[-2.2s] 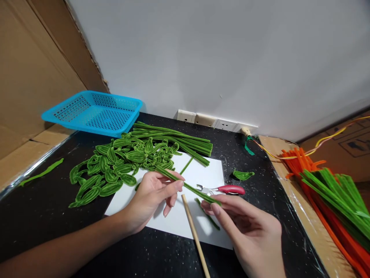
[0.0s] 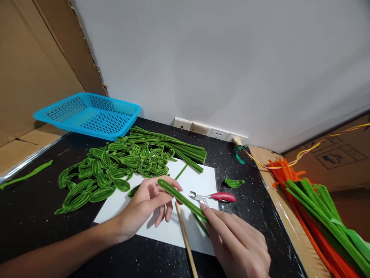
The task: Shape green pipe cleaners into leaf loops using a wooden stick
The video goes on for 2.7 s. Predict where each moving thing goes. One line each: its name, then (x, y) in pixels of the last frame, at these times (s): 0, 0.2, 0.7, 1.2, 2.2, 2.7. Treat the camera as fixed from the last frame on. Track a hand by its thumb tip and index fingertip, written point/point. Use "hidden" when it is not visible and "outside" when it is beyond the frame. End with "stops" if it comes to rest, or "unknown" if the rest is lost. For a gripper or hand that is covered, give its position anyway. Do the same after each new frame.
folded green pipe cleaner: (186, 202) (188, 196) (188, 202) (191, 211) (198, 217) (200, 227)
left hand: (179, 191)/(180, 191) (177, 187)/(179, 189) (179, 181)/(177, 185) (185, 203)/(179, 200) (187, 217)/(182, 216) (187, 223)/(183, 226)
right hand: (213, 219)/(201, 206) (213, 218)/(202, 203) (202, 221)/(196, 214) (200, 222)/(200, 235) (206, 225)/(201, 223) (204, 232)/(206, 226)

